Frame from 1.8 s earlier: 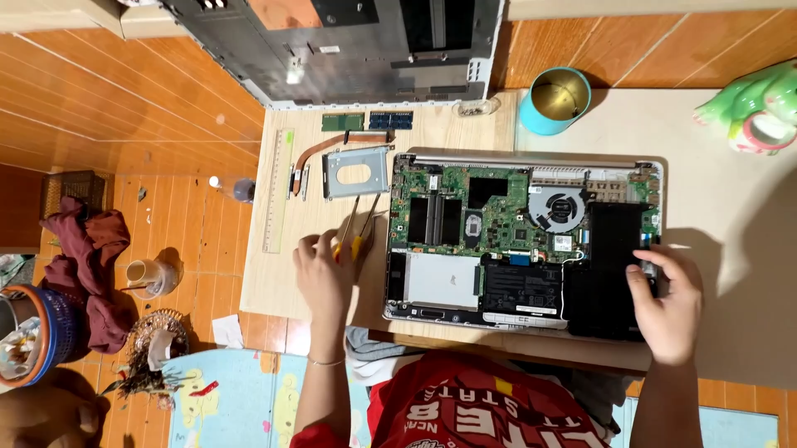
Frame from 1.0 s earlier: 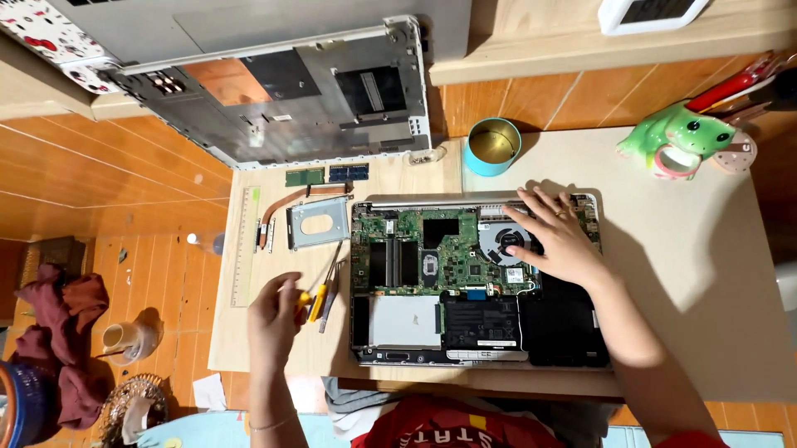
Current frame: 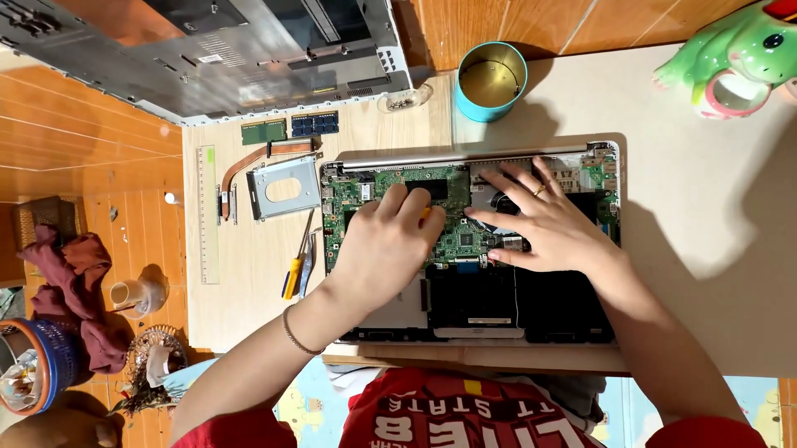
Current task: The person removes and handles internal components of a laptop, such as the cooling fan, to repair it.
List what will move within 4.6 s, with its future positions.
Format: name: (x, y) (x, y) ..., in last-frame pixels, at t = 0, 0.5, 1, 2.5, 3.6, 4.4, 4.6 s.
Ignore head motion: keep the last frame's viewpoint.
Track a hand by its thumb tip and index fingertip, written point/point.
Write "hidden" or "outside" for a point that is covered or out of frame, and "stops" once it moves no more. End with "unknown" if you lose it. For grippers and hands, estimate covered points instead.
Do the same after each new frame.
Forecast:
left hand: (415, 233)/(421, 221) (429, 236)/(430, 226) (464, 228)/(459, 230) (468, 230)/(467, 218) (475, 242)/(488, 217) (481, 252)/(510, 205) (477, 209)/(474, 185)
right hand: (489, 257)/(468, 215) (488, 257)/(467, 215) (488, 263)/(478, 219) (489, 260)/(478, 217) (494, 261)/(491, 224) (493, 261)/(483, 220) (491, 259)/(479, 217)

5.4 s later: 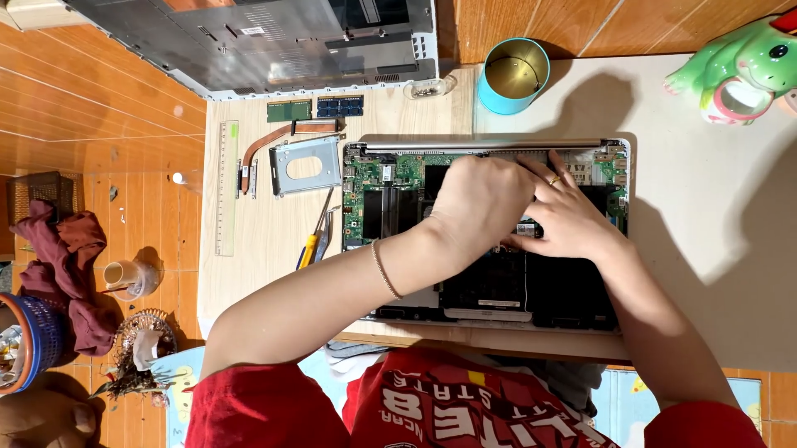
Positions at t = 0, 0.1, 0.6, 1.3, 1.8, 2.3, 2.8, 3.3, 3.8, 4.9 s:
yellow and red screwdriver: hidden hidden hidden (446, 198) (406, 233) (403, 235) (389, 241) (381, 247) (391, 260) (391, 260)
metal tweezers: (325, 235) (325, 235) (325, 235) (325, 235) (325, 235) (325, 235) (325, 235) (325, 235) (310, 246) (488, 295)
left hand: (498, 200)/(498, 196) (495, 205)/(497, 191) (500, 195)/(500, 190) (461, 199)/(439, 199) (397, 238)/(391, 228) (403, 242)/(395, 232) (387, 240)/(386, 236) (388, 240)/(385, 233) (313, 246)/(307, 242) (482, 282)/(499, 280)
right hand: (508, 243)/(500, 201) (506, 242)/(497, 199) (504, 241)/(493, 200) (502, 242)/(485, 198) (502, 241)/(484, 200) (482, 261)/(462, 213) (486, 264)/(467, 208) (490, 257)/(470, 210) (486, 254)/(468, 211) (496, 246)/(481, 222)

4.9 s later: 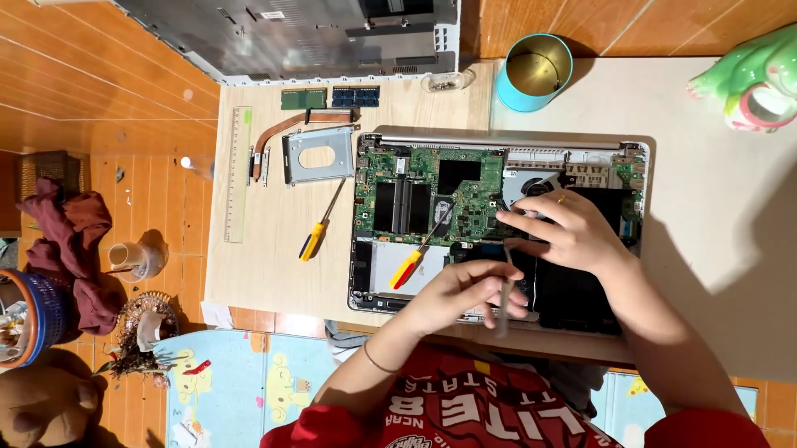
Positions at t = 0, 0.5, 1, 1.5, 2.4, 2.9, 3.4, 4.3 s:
metal tweezers: (506, 291) (452, 258) (454, 237) (458, 230) (502, 63) (405, 175) (255, 242) (292, 229)
left hand: (499, 278)/(516, 276) (466, 274)/(461, 271) (470, 229)/(457, 224) (471, 222)/(461, 219) (528, 69)/(509, 66) (436, 148)/(427, 141) (259, 249)/(264, 234) (363, 271)/(361, 253)
right hand: (513, 243)/(499, 217) (522, 216)/(514, 207) (522, 214)/(515, 206) (523, 214)/(516, 206) (528, 205)/(524, 197) (534, 194)/(532, 188) (556, 177)/(552, 170) (568, 164)/(565, 163)

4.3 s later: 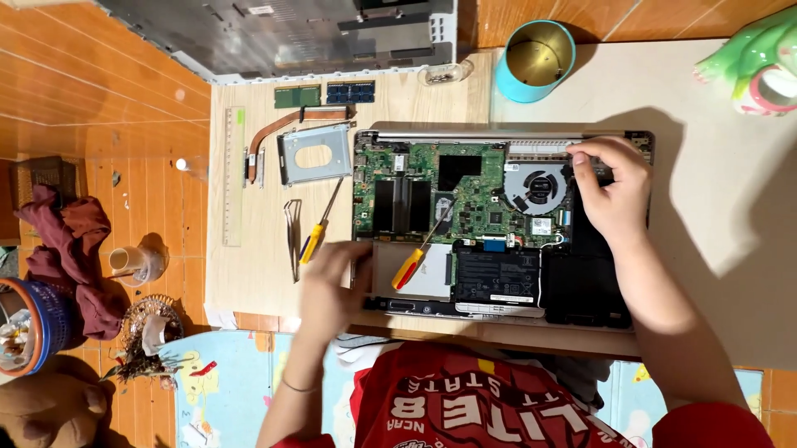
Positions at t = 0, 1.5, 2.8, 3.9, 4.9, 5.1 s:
left hand: (367, 265)/(365, 247) (569, 152)/(570, 142) (631, 157)/(643, 144) (626, 166)/(637, 149) (616, 163)/(626, 145) (637, 154)/(639, 146)
right hand: (576, 152)/(573, 152) (578, 164)/(590, 131) (585, 158)/(612, 126) (587, 156)/(605, 138) stops

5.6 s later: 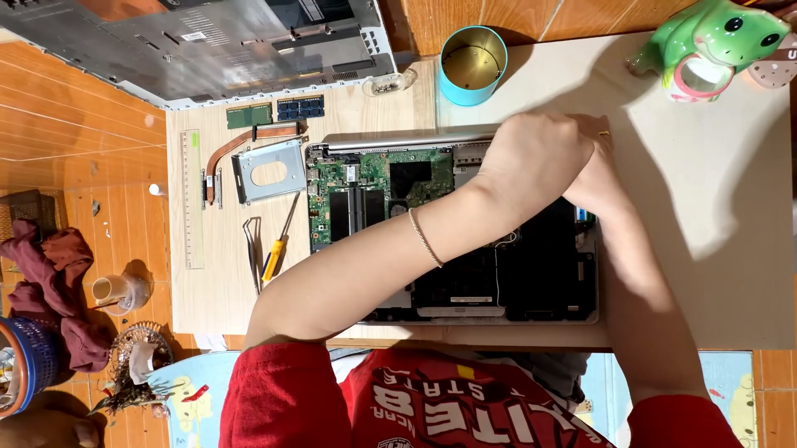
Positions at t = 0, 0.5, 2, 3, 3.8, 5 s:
metal tweezers: (254, 253) (254, 253) (254, 253) (236, 250) (493, 162) (497, 131)
left hand: (548, 156)/(553, 155) (537, 152)/(538, 157) (415, 250)/(408, 238) (248, 252)/(243, 252) (512, 187)/(510, 177) (508, 148)/(508, 142)
right hand: (527, 157)/(545, 141) (532, 165)/(542, 137) (526, 168)/(532, 129) (529, 172)/(533, 131) stops

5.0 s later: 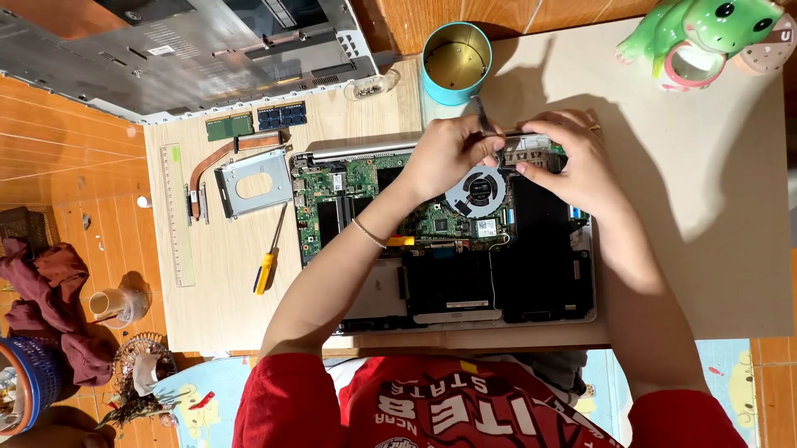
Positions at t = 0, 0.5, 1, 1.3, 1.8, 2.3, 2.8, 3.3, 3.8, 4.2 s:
metal tweezers: (487, 128) (425, 54) (318, 153) (224, 247) (278, 254) (284, 259) stops
left hand: (499, 144)/(499, 138) (447, 61)/(442, 59) (343, 137)/(337, 121) (226, 233)/(226, 222) (290, 284)/(287, 265) (304, 284)/(293, 261) (377, 230)/(376, 218) (439, 205)/(442, 202) stops
right hand: (518, 168)/(525, 131) (519, 168)/(524, 128) (521, 170)/(525, 128) (520, 170)/(522, 130) (520, 169)/(521, 131) (522, 169)/(525, 130) (517, 174)/(521, 168) (521, 176)/(528, 170) stops

